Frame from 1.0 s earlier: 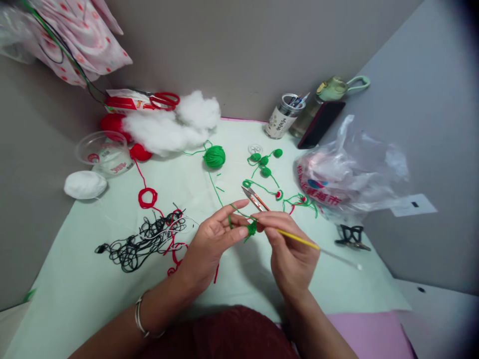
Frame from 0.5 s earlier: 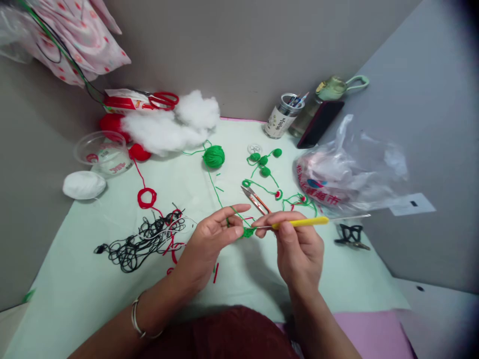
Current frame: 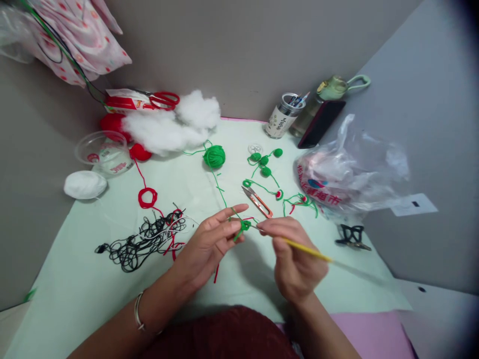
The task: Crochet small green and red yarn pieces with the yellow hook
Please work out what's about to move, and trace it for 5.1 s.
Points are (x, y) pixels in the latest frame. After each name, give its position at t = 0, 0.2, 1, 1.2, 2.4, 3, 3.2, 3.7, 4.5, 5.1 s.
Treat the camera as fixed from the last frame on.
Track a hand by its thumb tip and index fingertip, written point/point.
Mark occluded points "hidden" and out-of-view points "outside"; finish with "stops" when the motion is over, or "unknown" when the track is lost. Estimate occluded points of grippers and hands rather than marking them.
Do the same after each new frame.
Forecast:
yellow crochet hook: (305, 249) (295, 235) (295, 231) (293, 225) (281, 243) (298, 217) (302, 218) (294, 272) (308, 244) (278, 267)
left hand: (248, 222)/(250, 206) (250, 226)/(252, 208) (249, 221)/(243, 196) (249, 222)/(244, 196) (252, 223)/(243, 194) (250, 222)/(250, 207) (249, 222)/(250, 208) (253, 228)/(249, 206) (249, 223)/(247, 209) (249, 224)/(249, 204)
right hand: (269, 234)/(257, 229) (267, 226)/(256, 225) (265, 223)/(255, 222) (271, 220)/(261, 218) (258, 226)/(247, 221) (284, 215)/(269, 218) (284, 218)/(269, 218) (260, 242)/(249, 235) (274, 233)/(260, 230) (257, 237)/(246, 228)

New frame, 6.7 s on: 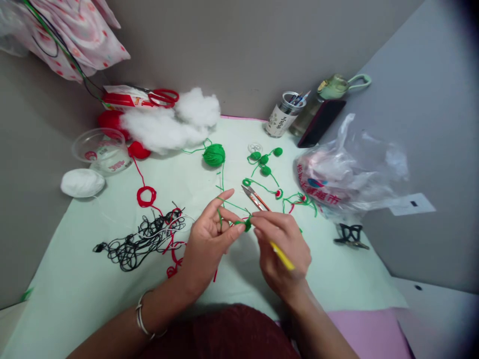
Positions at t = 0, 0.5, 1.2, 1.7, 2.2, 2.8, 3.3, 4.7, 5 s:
yellow crochet hook: (281, 255) (293, 215) (297, 266) (270, 274) (281, 255) (291, 234) (295, 219) (292, 215) (300, 220)
left hand: (248, 221)/(232, 190) (246, 219)/(245, 197) (244, 223)/(239, 199) (247, 221)/(246, 201) (250, 223)/(249, 202) (250, 222)/(244, 197) (248, 221)/(246, 199) (247, 218)/(251, 205) (246, 217)/(247, 204)
right hand: (257, 226)/(247, 220) (279, 214)/(265, 215) (264, 241)/(250, 235) (252, 239)/(241, 230) (255, 232)/(243, 225) (261, 224)/(251, 221) (280, 217)/(266, 218) (279, 214)/(268, 216) (281, 218)/(269, 219)

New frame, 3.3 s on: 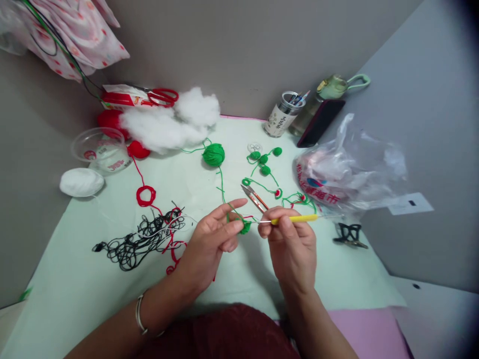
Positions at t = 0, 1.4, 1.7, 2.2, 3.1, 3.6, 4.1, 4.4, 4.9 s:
yellow crochet hook: (294, 218) (292, 214) (300, 219) (285, 283) (295, 251) (307, 235) (287, 241) (269, 267) (218, 305)
small green crochet piece: (245, 227) (248, 225) (247, 225) (244, 225) (241, 225) (238, 222) (247, 242) (235, 278) (190, 324)
left hand: (247, 220)/(245, 199) (247, 217)/(250, 204) (245, 217)/(247, 203) (246, 220)/(241, 200) (248, 219)/(249, 205) (247, 218)/(251, 209) (250, 232)/(248, 227) (241, 262)/(232, 258) (193, 343)/(188, 311)
right hand: (280, 216)/(266, 217) (278, 213)/(267, 215) (280, 217)/(269, 218) (253, 242)/(243, 233) (263, 231)/(253, 224) (272, 225)/(263, 220) (259, 233)/(247, 232) (235, 277)/(233, 262) (208, 275)/(197, 268)

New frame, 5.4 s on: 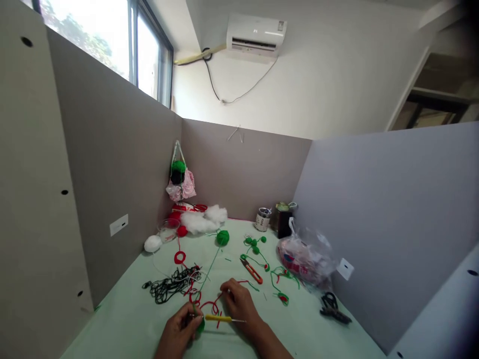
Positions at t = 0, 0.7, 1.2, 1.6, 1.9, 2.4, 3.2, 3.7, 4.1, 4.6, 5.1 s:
yellow crochet hook: (218, 318) (219, 317) (217, 320) (270, 312) (275, 310) (262, 323) (269, 310) (268, 316) (267, 301) (265, 309) (274, 303)
small green crochet piece: (200, 325) (200, 324) (198, 326) (242, 311) (245, 302) (236, 296) (241, 301) (241, 299) (240, 298) (238, 300) (237, 303)
left hand: (205, 311)/(200, 320) (207, 312)/(201, 321) (203, 311)/(198, 321) (243, 300)/(239, 302) (250, 307)/(244, 280) (237, 292)/(234, 283) (244, 298)/(239, 278) (243, 297)/(237, 275) (241, 292)/(240, 278) (239, 293)/(236, 277) (239, 294)/(242, 283)
right hand: (227, 293)/(220, 294) (226, 292)/(220, 295) (218, 309)/(211, 292) (249, 305)/(242, 299) (253, 300)/(247, 296) (242, 301)/(239, 296) (249, 303)/(242, 299) (252, 307)/(243, 300) (254, 296)/(248, 293) (246, 303)/(238, 299) (261, 300)/(252, 299)

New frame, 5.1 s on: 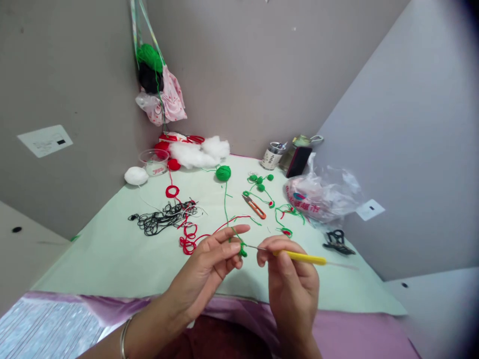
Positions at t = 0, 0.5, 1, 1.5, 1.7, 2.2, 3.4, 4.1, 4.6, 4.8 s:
yellow crochet hook: (302, 257) (295, 253) (302, 267) (302, 282) (300, 288) (289, 294) (302, 259) (293, 257) (294, 244) (290, 251)
small green crochet piece: (242, 250) (245, 247) (245, 251) (244, 251) (243, 250) (247, 250) (248, 252) (249, 255) (249, 262) (252, 259)
left hand: (247, 242)/(249, 226) (248, 242)/(247, 226) (249, 244)/(248, 228) (244, 246)/(246, 232) (241, 247)/(249, 241) (251, 251)/(245, 222) (252, 246)/(252, 229) (253, 249)/(255, 236) (259, 265)/(262, 242) (262, 262)/(257, 235)
right hand: (279, 249)/(266, 250) (270, 246)/(259, 245) (272, 254)/(260, 253) (267, 264)/(255, 261) (262, 266)/(250, 260) (260, 264)/(249, 257) (275, 251)/(266, 250) (268, 249)/(257, 248) (282, 241)/(272, 251) (271, 248)/(261, 252)

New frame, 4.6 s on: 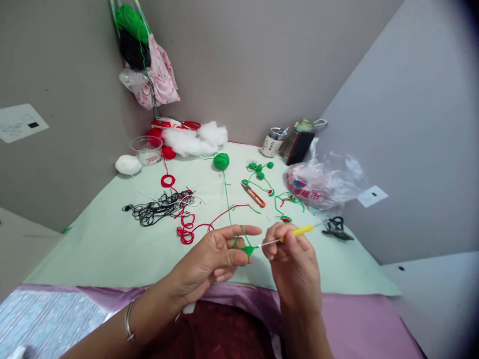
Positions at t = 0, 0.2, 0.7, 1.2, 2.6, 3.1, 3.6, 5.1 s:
yellow crochet hook: (297, 232) (292, 240) (270, 286) (303, 252) (281, 265) (273, 275) (294, 248) (289, 268)
small green crochet piece: (248, 252) (251, 249) (244, 244) (242, 240) (247, 242) (248, 249) (246, 244) (245, 252)
left hand: (260, 256)/(262, 231) (262, 252)/(257, 223) (255, 237)/(252, 218) (252, 234)/(252, 219) (257, 234)/(254, 216) (257, 233)/(255, 217) (258, 235)/(255, 218) (255, 235)/(254, 223)
right hand: (283, 230)/(273, 240) (272, 237)/(261, 242) (255, 247)/(245, 242) (269, 238)/(259, 236) (255, 242)/(245, 235) (260, 242)/(251, 235) (260, 239)/(251, 236) (262, 244)/(253, 238)

